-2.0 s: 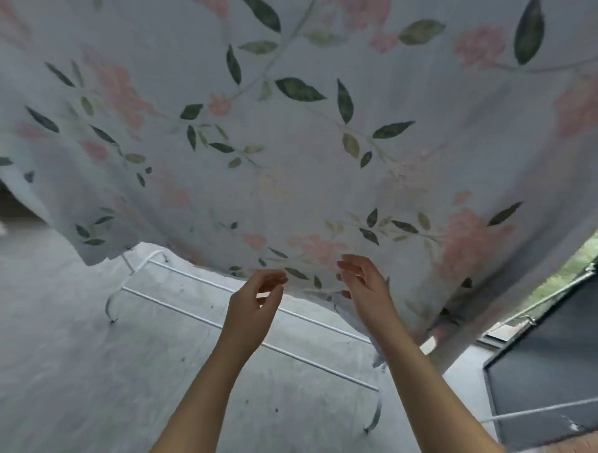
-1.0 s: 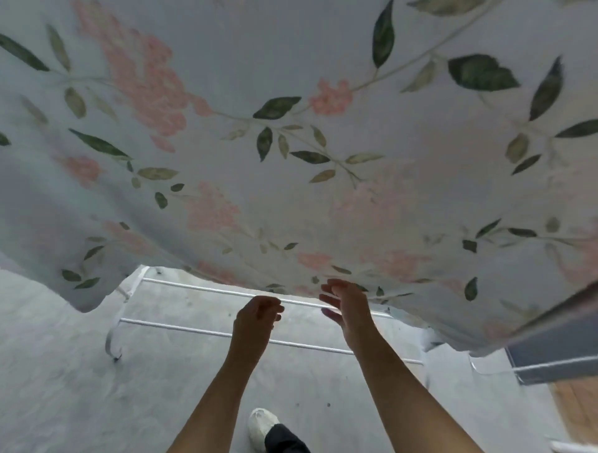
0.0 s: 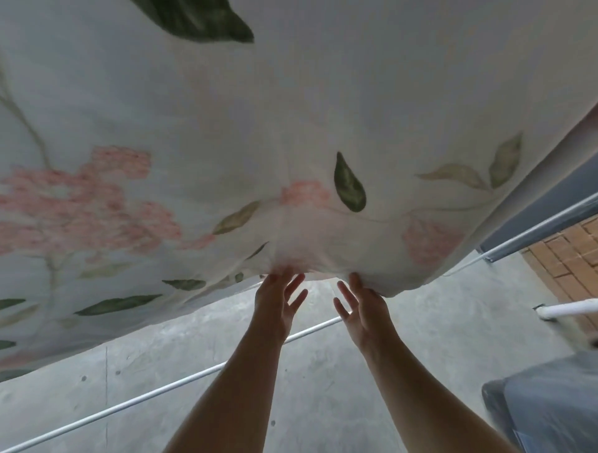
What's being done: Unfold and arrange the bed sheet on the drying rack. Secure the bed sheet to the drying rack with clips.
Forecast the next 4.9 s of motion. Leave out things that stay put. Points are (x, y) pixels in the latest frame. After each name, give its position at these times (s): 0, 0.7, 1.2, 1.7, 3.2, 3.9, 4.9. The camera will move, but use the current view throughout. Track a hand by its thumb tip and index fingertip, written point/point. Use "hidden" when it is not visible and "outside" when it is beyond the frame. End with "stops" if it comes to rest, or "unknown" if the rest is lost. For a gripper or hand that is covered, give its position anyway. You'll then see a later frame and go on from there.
white floral bed sheet: (271, 149) (261, 159) (106, 49) (106, 49) outside hidden hidden
left hand: (295, 271)/(293, 265) (274, 280)/(276, 287) (194, 309)/(210, 310) unknown
right hand: (342, 274)/(348, 272) (334, 298)/(336, 296) (331, 296)/(322, 282) unknown

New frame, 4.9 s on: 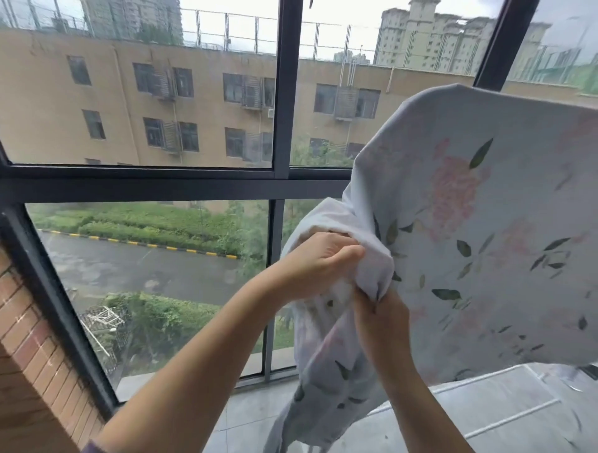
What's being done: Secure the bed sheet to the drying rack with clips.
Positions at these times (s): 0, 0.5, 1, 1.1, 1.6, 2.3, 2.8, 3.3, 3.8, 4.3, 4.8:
white floral bed sheet: (458, 243) (485, 246) (487, 249) (488, 250) (485, 247) (469, 246) (480, 247) (492, 247) (505, 240) (511, 238) (508, 230)
large light blue clip: hidden hidden (344, 261) (344, 261) (351, 258) (332, 268) (357, 215) (391, 235) (400, 247) (407, 251) (432, 252)
left hand: (361, 247)/(337, 263) (309, 252)/(333, 228) (344, 202)/(354, 194) (327, 203)/(329, 204) (353, 257)/(333, 234) (304, 287)/(308, 260) (336, 249)/(325, 221) (331, 281)/(333, 293) (346, 326)/(339, 303) (344, 323)/(335, 305) (380, 335)/(341, 296)
right hand: (353, 287)/(359, 291) (400, 253)/(388, 254) (402, 245)/(399, 254) (411, 238)/(399, 227) (378, 233)/(375, 220) (376, 220)/(372, 220) (366, 251)/(362, 222) (384, 245)/(375, 237) (389, 255)/(382, 244) (397, 258)/(389, 247) (421, 258)/(409, 250)

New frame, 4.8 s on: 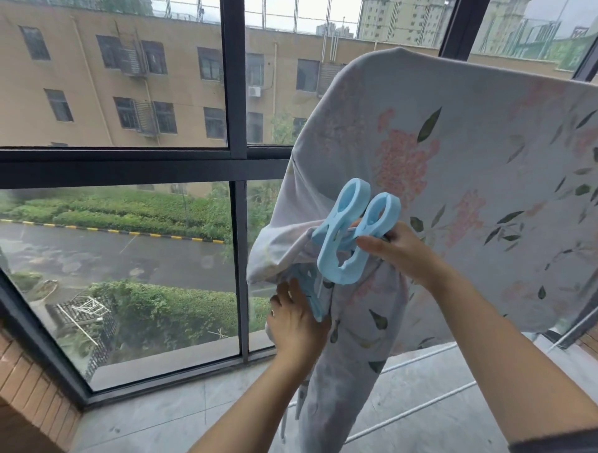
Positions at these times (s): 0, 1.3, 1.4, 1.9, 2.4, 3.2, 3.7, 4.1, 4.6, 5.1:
white floral bed sheet: (448, 205) (352, 238) (352, 238) (352, 238) (352, 238) (389, 219) (363, 230) (398, 227) (441, 202) (441, 202)
large light blue clip: (355, 232) (240, 335) (200, 363) (181, 355) (308, 308) (284, 283) (270, 276) (255, 284) (313, 300) (523, 259)
large light blue clip: (308, 288) (134, 354) (76, 365) (99, 362) (255, 300) (248, 280) (224, 273) (204, 277) (271, 280) (481, 196)
left hand: (328, 316)/(290, 278) (134, 373)/(108, 378) (80, 389)/(49, 397) (128, 386)/(108, 351) (217, 299)/(227, 313) (181, 263)/(199, 276) (57, 215)/(39, 201) (146, 246)/(134, 240) (282, 301)/(282, 295) (427, 211)/(400, 179)
right hand: (354, 238)/(344, 229) (245, 327)/(225, 314) (200, 350)/(193, 342) (174, 340)/(154, 335) (310, 290)/(284, 283) (285, 275)/(271, 278) (278, 265)/(260, 272) (253, 275)/(239, 273) (309, 288)/(289, 282) (494, 263)/(465, 255)

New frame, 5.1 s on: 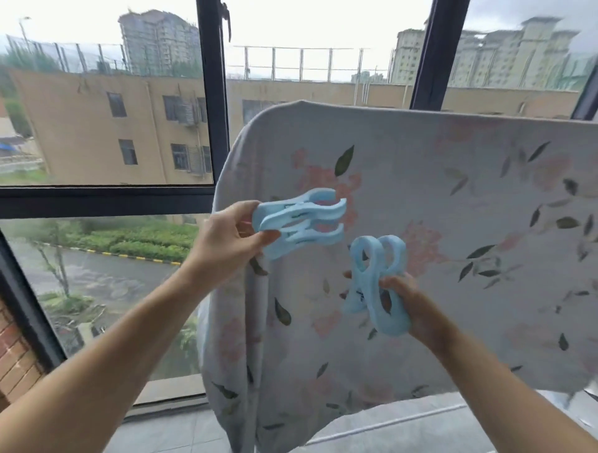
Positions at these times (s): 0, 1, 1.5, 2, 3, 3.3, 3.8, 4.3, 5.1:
large light blue clip: (378, 283) (401, 145) (406, 146) (405, 147) (563, 290) outside outside outside outside
large light blue clip: (299, 222) (337, 89) (335, 97) (338, 97) hidden hidden hidden hidden hidden
left hand: (285, 237)/(276, 210) (347, 69)/(341, 62) (357, 68)/(343, 68) (377, 32)/(339, 69) (557, 280)/(543, 267) outside outside outside outside
right hand: (374, 288)/(359, 281) (411, 140)/(401, 143) (410, 146)/(410, 145) (408, 146)/(405, 147) (568, 289)/(553, 282) outside outside outside outside

